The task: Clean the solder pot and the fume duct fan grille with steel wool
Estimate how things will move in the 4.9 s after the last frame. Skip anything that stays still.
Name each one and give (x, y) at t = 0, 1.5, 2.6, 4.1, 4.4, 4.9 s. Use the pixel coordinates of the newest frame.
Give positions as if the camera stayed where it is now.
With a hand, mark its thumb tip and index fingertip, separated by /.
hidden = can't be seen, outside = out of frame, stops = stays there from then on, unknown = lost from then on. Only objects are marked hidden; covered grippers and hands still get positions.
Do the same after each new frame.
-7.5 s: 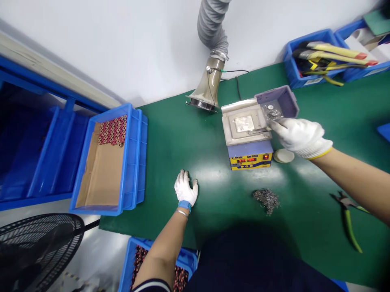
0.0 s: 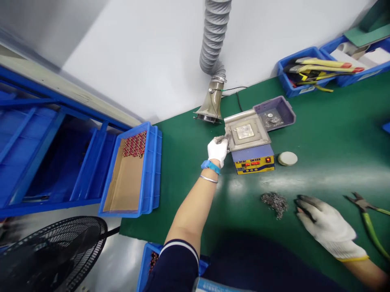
flat metal scraper blade: (224, 137) (231, 137) stops
left hand: (226, 139)/(227, 138) (234, 139)/(234, 142) (237, 142)/(236, 145) stops

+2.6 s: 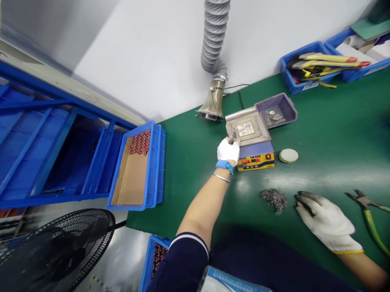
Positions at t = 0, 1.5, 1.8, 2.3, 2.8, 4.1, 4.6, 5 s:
flat metal scraper blade: (234, 135) (233, 134) (234, 133) (234, 134) (235, 134) (204, 169) stops
steel wool ball: (275, 200) (275, 200) (275, 200) (275, 200) (275, 200) (268, 136) (268, 133) (258, 135)
left hand: (238, 139)/(237, 142) (240, 138)/(239, 142) (238, 137)/(236, 142) (238, 139)/(237, 142) (239, 139)/(238, 142) (205, 182)/(196, 178) (207, 183)/(199, 178) (208, 183)/(200, 178)
right hand: (298, 203)/(297, 196) (298, 203)/(297, 198) (298, 204)/(296, 198) (298, 204)/(294, 198) (299, 202)/(297, 197) (263, 137)/(267, 132) (260, 136)/(268, 133) (254, 137)/(263, 135)

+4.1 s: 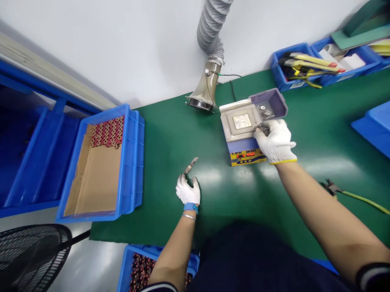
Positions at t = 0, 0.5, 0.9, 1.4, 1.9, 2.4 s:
steel wool ball: (263, 130) (266, 126) (257, 128) (263, 128) (255, 129) (246, 129)
right hand: (258, 131)/(260, 126) (255, 130)/(260, 127) (249, 131)/(256, 129) (250, 131)/(258, 130) (249, 131)/(257, 130) (246, 132)/(254, 130)

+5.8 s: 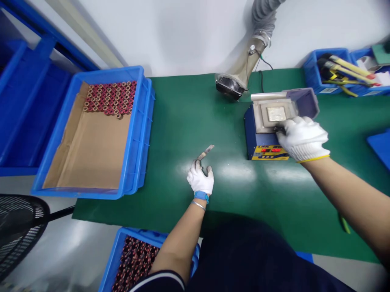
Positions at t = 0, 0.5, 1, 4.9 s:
steel wool ball: (280, 129) (299, 131) (287, 123) hidden
right hand: (278, 131)/(282, 128) (291, 133)/(295, 121) (283, 127)/(286, 120) unknown

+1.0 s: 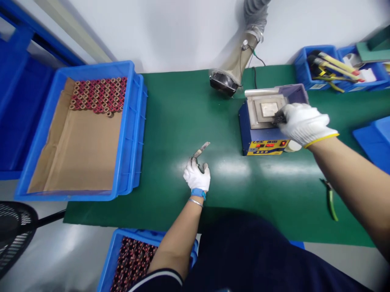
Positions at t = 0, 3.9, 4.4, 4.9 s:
steel wool ball: (279, 118) hidden (288, 113) (281, 112)

